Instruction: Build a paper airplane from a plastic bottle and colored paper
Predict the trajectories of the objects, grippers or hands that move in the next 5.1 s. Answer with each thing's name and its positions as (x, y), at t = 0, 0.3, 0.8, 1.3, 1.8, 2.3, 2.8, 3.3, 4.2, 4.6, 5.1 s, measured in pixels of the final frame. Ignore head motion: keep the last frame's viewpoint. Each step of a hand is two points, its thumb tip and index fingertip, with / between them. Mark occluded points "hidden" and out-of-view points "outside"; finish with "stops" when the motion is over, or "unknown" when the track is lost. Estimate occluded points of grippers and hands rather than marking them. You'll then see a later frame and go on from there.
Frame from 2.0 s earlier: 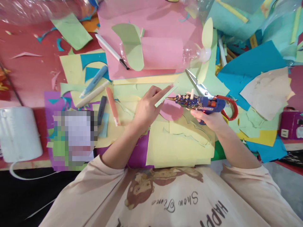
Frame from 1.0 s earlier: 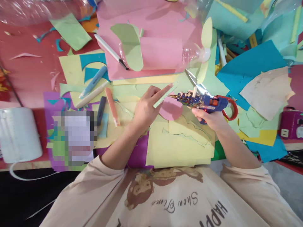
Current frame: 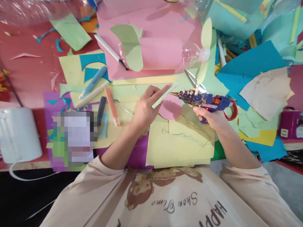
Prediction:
blue hot glue gun: (206, 102) (207, 101) (207, 100) (209, 99) (210, 98) (213, 97) (214, 96) stops
right hand: (191, 108)/(196, 112) (191, 107)/(197, 112) (192, 106)/(198, 112) (193, 105)/(202, 113) (194, 104)/(201, 111) (197, 102)/(200, 108) (198, 101)/(201, 106) (199, 100)/(204, 108) (199, 103)/(200, 111) (198, 103)/(201, 110) (199, 101)/(201, 107)

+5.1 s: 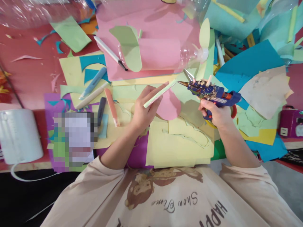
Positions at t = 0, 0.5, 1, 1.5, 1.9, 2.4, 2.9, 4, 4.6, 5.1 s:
blue hot glue gun: (214, 95) (213, 97) (203, 106) (199, 109) (197, 110) (199, 109) (201, 107) (202, 105) (210, 97) (263, 95)
pink paper wing with green tube edge: (167, 104) (167, 105) (168, 107) (167, 110) (167, 112) (167, 110) (167, 109) (168, 108) (168, 106) (169, 110)
left hand: (161, 97)/(168, 84) (161, 98)/(169, 84) (159, 99)/(171, 85) (155, 102)/(171, 86) (156, 102)/(172, 87) (156, 102)/(172, 86) (157, 101)/(171, 85) (158, 99)/(170, 85) (163, 97)/(169, 87) (165, 97)/(167, 102)
right hand: (198, 101)/(200, 107) (198, 103)/(198, 109) (189, 114)/(194, 116) (186, 117)/(190, 120) (185, 118)/(191, 121) (186, 116)/(187, 118) (186, 115)/(188, 114) (188, 112)/(190, 114) (194, 104)/(196, 107) (245, 103)/(258, 100)

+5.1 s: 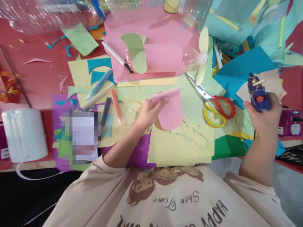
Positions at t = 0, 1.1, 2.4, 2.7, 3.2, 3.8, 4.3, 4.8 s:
blue hot glue gun: (258, 96) (255, 105) stops
pink paper wing with green tube edge: (171, 110) (182, 107) (195, 106) (200, 102) (199, 106) (199, 106) (197, 111) (197, 113)
plastic bottle airplane wrapped in pink paper: (163, 58) (163, 58) (172, 69) (172, 83) (177, 101) (173, 103) (168, 106) (171, 111)
left hand: (168, 97)/(169, 102) (178, 108)/(180, 109) (159, 89)/(156, 69) (161, 103)/(158, 86) (182, 139)/(169, 102) (155, 125)/(164, 94) (169, 101)/(167, 79) (175, 108)/(171, 85)
right hand: (242, 103)/(254, 101) (185, 96)/(184, 98) (193, 95)/(194, 97) (198, 91)/(199, 95) (196, 94)/(201, 99) (197, 96)/(201, 98) (193, 100)/(197, 104) (190, 100)/(191, 105)

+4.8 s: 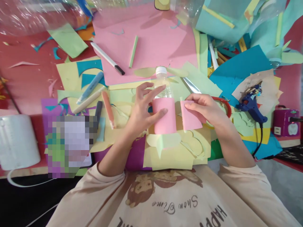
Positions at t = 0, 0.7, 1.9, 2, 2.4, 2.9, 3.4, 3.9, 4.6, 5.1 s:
pink paper wing with green tube edge: (191, 116) (187, 117) stops
right hand: (183, 103)/(185, 108) (180, 105)/(182, 110) (178, 104)/(181, 111) (178, 104)/(180, 111) (178, 104)/(180, 110) (178, 104)/(179, 110) (176, 106)/(180, 109) (175, 109)/(179, 108) (174, 108)/(178, 107) (183, 110)/(184, 113)

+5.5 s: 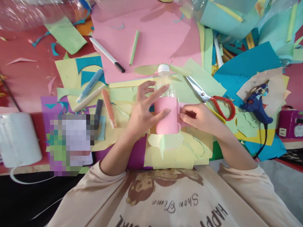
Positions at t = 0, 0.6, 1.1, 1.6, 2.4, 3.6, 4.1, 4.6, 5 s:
pink paper wing with green tube edge: (187, 114) (184, 111) (183, 110) (192, 105) (154, 51) stops
plastic bottle airplane wrapped in pink paper: (166, 114) (166, 114) (166, 114) (165, 111) (172, 90) (169, 85) (161, 86) (160, 83) (156, 80)
pink paper wing with green tube edge: (134, 47) (134, 47) (134, 47) (134, 47) (134, 47) (138, 41) outside (160, 120) (164, 119)
left hand: (170, 110)/(169, 86) (172, 111)/(169, 87) (172, 111)/(169, 87) (168, 105)/(164, 83) (155, 95)/(154, 74) (134, 51)/(136, 66) (98, 33)/(98, 13) (157, 106)/(156, 104) (162, 102)/(163, 96)
right hand: (180, 116)/(186, 122) (180, 116)/(189, 120) (180, 116)/(187, 121) (176, 121)/(187, 127) (213, 85)/(211, 87) (200, 90)/(207, 90) (190, 97)/(199, 90) (190, 101)/(183, 92) (186, 101)/(180, 87)

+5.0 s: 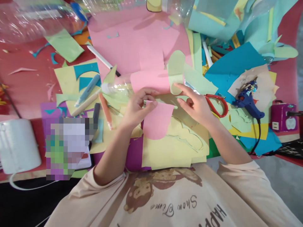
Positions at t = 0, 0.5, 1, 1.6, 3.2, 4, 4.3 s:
blue hot glue gun: (248, 102) (248, 102) (248, 102) (248, 102) (266, 105) (186, 128) (187, 128)
pink paper wing with green tube edge: (158, 118) (158, 117) (160, 117) (161, 122) (164, 123) (163, 129) (163, 129)
left hand: (157, 102)/(157, 96) (157, 102)/(155, 91) (161, 103)/(158, 94) (164, 112)/(163, 118) (164, 114)/(169, 108) (158, 118)/(173, 107) (156, 118)/(173, 107)
right hand: (179, 101)/(173, 87) (173, 107)/(170, 83) (173, 107)/(171, 107) (172, 113)/(171, 111) (250, 116)/(253, 112) (179, 135)/(183, 138) (179, 135)/(185, 140)

